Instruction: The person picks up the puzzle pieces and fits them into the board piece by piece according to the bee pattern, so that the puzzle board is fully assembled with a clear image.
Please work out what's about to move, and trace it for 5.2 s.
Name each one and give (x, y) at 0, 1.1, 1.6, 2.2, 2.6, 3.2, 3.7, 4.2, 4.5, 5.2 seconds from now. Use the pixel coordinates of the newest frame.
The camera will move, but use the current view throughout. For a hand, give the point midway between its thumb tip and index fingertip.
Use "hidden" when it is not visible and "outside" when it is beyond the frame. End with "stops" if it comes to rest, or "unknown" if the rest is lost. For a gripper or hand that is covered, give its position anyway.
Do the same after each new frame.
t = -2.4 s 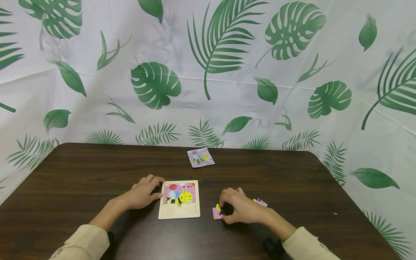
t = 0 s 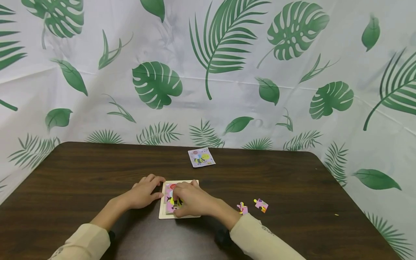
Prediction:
right hand: (178, 208) (174, 210) (174, 208) (176, 207) (182, 207) (194, 204) (206, 201) (222, 200) (236, 202) (246, 208)

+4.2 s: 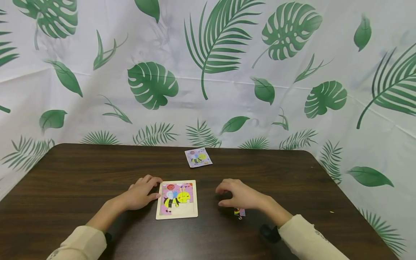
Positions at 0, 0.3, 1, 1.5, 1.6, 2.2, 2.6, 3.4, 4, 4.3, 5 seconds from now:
pink edge puzzle piece with bee stripes: (240, 212) (240, 212) (240, 210) (237, 209) (236, 209) (237, 208) (236, 208) (236, 208) (234, 206) (229, 205) (211, 205)
right hand: (219, 200) (233, 202) (243, 207) (241, 209) (241, 209) (241, 208) (240, 209) (241, 208) (238, 205) (235, 204) (217, 204)

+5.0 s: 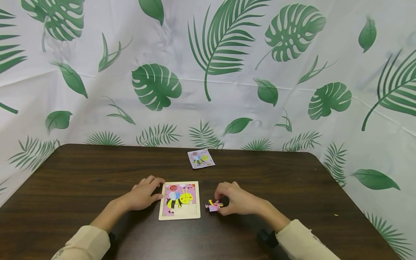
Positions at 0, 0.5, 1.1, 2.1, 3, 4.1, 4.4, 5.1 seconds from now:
pink edge puzzle piece with bee stripes: (214, 207) (198, 209) (184, 210) (178, 209) stops
right hand: (219, 206) (204, 209) (190, 211) (185, 210) (187, 209) (204, 205) (210, 203) (228, 199)

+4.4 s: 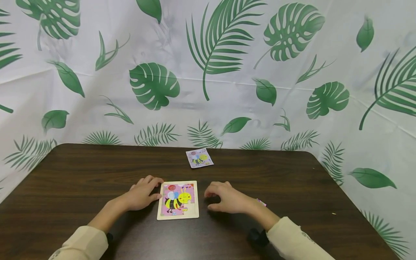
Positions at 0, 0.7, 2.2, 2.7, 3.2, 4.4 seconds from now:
right hand: (209, 203) (227, 199) (263, 205) stops

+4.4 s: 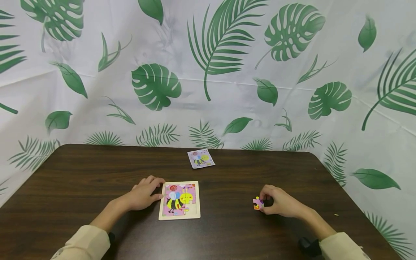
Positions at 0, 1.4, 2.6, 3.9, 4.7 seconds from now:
pink corner puzzle piece with orange patch: (258, 204) (243, 203) (210, 204) (189, 208) hidden
right hand: (262, 205) (247, 203) (214, 205) (195, 209) unknown

